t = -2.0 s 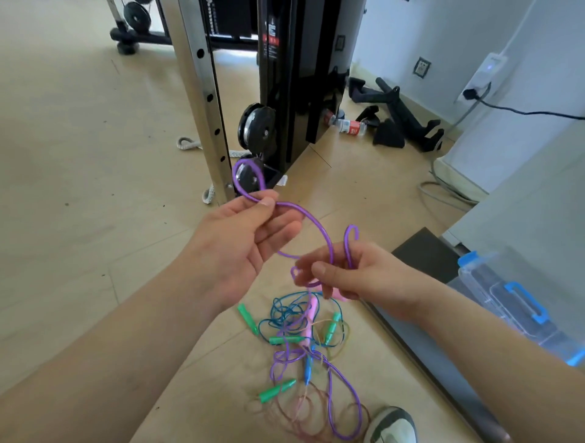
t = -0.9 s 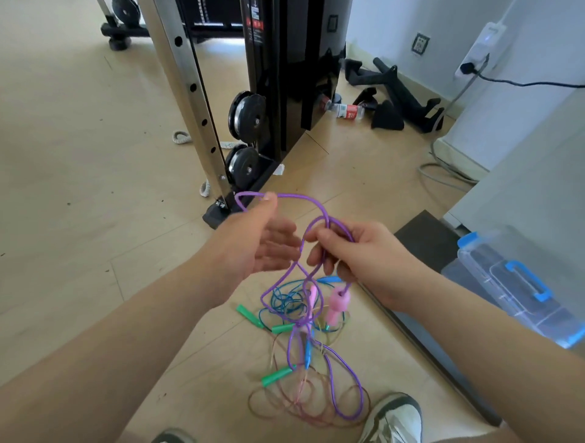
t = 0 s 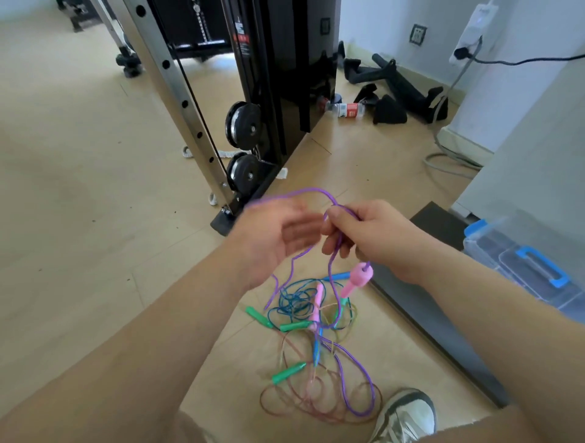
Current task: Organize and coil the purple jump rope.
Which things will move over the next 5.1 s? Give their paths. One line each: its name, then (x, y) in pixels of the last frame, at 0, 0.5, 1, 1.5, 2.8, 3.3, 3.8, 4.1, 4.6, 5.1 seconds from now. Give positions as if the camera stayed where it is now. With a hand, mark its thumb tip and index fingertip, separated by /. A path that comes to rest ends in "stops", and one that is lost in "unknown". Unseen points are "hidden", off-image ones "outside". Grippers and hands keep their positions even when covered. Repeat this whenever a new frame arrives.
purple jump rope with pink handles: (331, 269) (341, 257) (324, 260) (316, 264) (298, 255) (287, 250) (289, 269) (297, 279) (327, 266) (310, 263)
left hand: (303, 214)/(312, 212) (290, 189)/(300, 195) (310, 275)/(313, 275) (278, 193)/(291, 213) (285, 263)/(295, 256) (261, 177)/(275, 194) (260, 229)/(260, 245) (279, 259)/(270, 259) (333, 273)/(313, 293) (283, 199)/(283, 224)
right hand: (333, 213)/(328, 238) (318, 180)/(306, 212) (316, 181)/(325, 223) (290, 224)/(296, 254) (293, 216)/(291, 232) (287, 257)/(283, 262) (309, 215)/(302, 237) (304, 219)/(296, 247) (350, 191)/(323, 198) (311, 209)/(301, 225)

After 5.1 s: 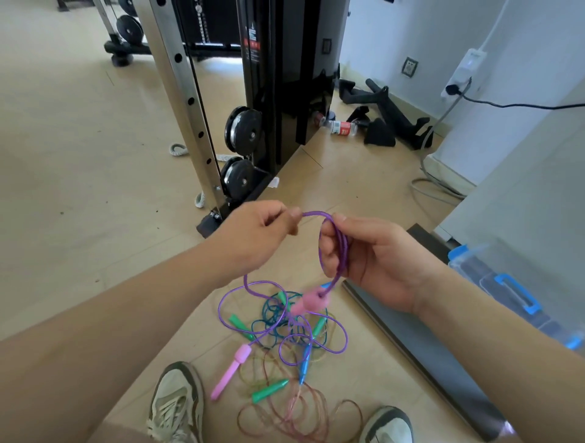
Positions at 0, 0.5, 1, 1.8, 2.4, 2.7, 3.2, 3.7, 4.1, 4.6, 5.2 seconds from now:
purple jump rope with pink handles: (324, 279) (331, 272) (316, 259) (327, 248) (331, 248) (337, 252) (324, 255) (315, 258) (316, 240) (332, 232) (331, 234)
left hand: (299, 209)/(295, 235) (338, 276)/(332, 295) (296, 191)/(295, 218) (304, 207)/(303, 231) (301, 240)/(300, 273) (342, 284)/(325, 301) (313, 227)/(299, 216) (298, 216)/(296, 228) (294, 238)/(306, 253) (317, 228)/(307, 234) (303, 249)/(305, 269)
right hand: (331, 222)/(320, 238) (341, 218)/(327, 222) (316, 232)/(303, 250) (331, 225)/(313, 234) (340, 206)/(322, 222) (342, 210)/(326, 220) (322, 223)/(306, 240) (301, 230)/(286, 244) (326, 206)/(308, 216) (329, 212)/(324, 225) (346, 198)/(317, 210)

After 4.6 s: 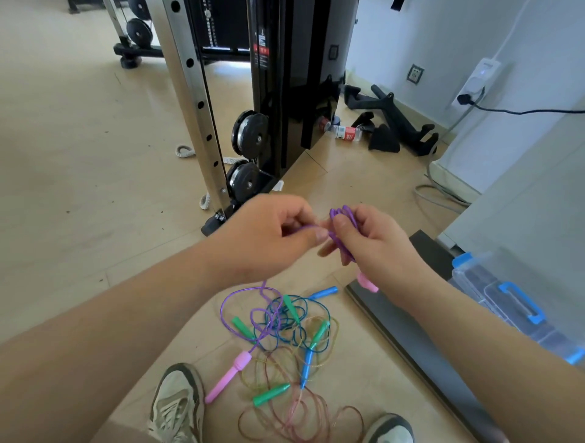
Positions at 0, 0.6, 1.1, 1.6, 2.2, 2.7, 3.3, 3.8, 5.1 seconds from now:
purple jump rope with pink handles: (341, 237) (339, 239) (345, 245) (343, 238) (330, 254) (350, 241) (334, 244) (353, 246) (339, 245)
left hand: (326, 233)/(316, 239) (311, 253)/(311, 273) (318, 207)/(312, 218) (337, 273)/(332, 288) (306, 214)/(303, 238) (357, 317)/(349, 322) (302, 227)/(303, 258) (355, 283)/(343, 295) (336, 252)/(334, 261)
right hand: (338, 217)/(333, 230) (354, 203)/(326, 215) (348, 230)/(329, 236) (352, 213)/(328, 220) (334, 232)/(309, 251) (351, 224)/(339, 234) (345, 221)/(312, 233) (350, 230)/(347, 242) (344, 234)/(345, 257)

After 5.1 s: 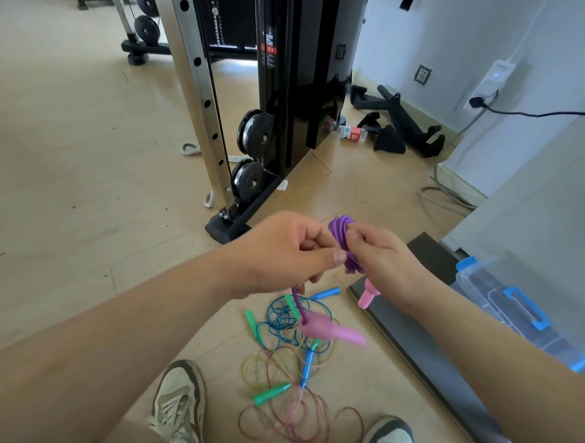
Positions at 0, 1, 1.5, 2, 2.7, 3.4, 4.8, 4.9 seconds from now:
purple jump rope with pink handles: (344, 247) (338, 256) (328, 254) (346, 258) (333, 267) (329, 266) (325, 271) (322, 273)
left hand: (341, 254)/(339, 263) (323, 248)/(339, 227) (313, 239)/(333, 232) (307, 275)/(319, 265) (289, 219)/(296, 218) (333, 266)/(324, 251) (323, 260)/(329, 246) (319, 257)/(325, 249)
right hand: (348, 236)/(349, 259) (339, 233)/(321, 248) (337, 222)/(334, 251) (353, 237)/(350, 244) (337, 245)/(349, 259) (334, 232)/(344, 255) (328, 247)/(327, 255) (326, 251)/(326, 254)

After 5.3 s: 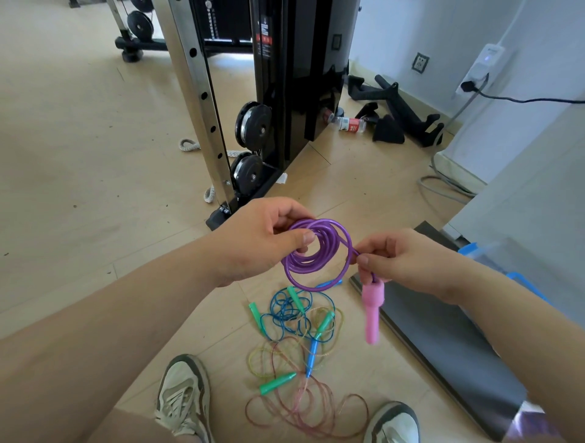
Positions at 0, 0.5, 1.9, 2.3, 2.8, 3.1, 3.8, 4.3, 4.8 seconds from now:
purple jump rope with pink handles: (317, 253) (314, 245) (330, 249) (321, 257) (331, 251) (327, 258) (329, 256) (318, 247) (304, 249)
left hand: (307, 236)/(315, 223) (304, 225)/(310, 216) (311, 256)/(307, 240) (308, 225)/(307, 228) (314, 241)/(311, 227) (315, 251)/(316, 230) (324, 252)/(321, 243) (308, 241)/(309, 240) (293, 243)/(285, 244)
right hand: (359, 263)/(352, 266) (352, 241)/(343, 230) (344, 225)/(330, 223) (331, 231)/(316, 227) (343, 219)/(323, 222) (331, 229)/(311, 230) (338, 224)/(317, 228) (341, 259)/(335, 250) (357, 294)/(345, 278)

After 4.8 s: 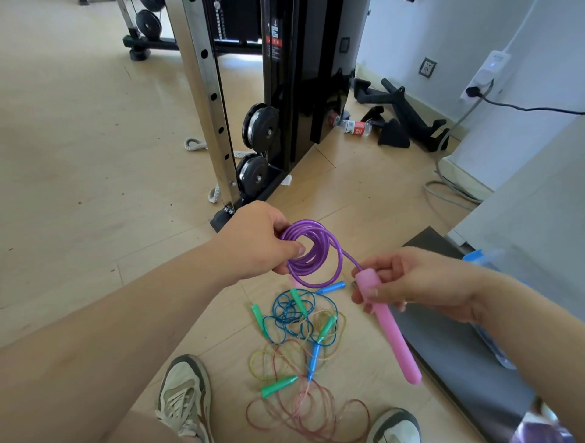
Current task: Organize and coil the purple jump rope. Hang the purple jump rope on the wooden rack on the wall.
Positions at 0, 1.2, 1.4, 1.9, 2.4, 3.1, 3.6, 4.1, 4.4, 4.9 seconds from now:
purple jump rope with pink handles: (313, 253) (331, 233) (340, 232) (350, 251) (331, 261) (342, 264) (337, 212) outside hidden hidden
left hand: (301, 246)/(293, 248) (327, 235)/(323, 238) (337, 240)/(332, 242) (333, 254)/(346, 242) (321, 255)/(322, 252) (335, 254)/(341, 251) (333, 196)/(338, 193) outside unknown
right hand: (365, 300)/(353, 284) (335, 234)/(340, 220) (341, 237)/(351, 220) (346, 273)/(333, 238) (368, 287)/(364, 273) (356, 294)/(345, 277) (346, 246)/(346, 233) outside unknown

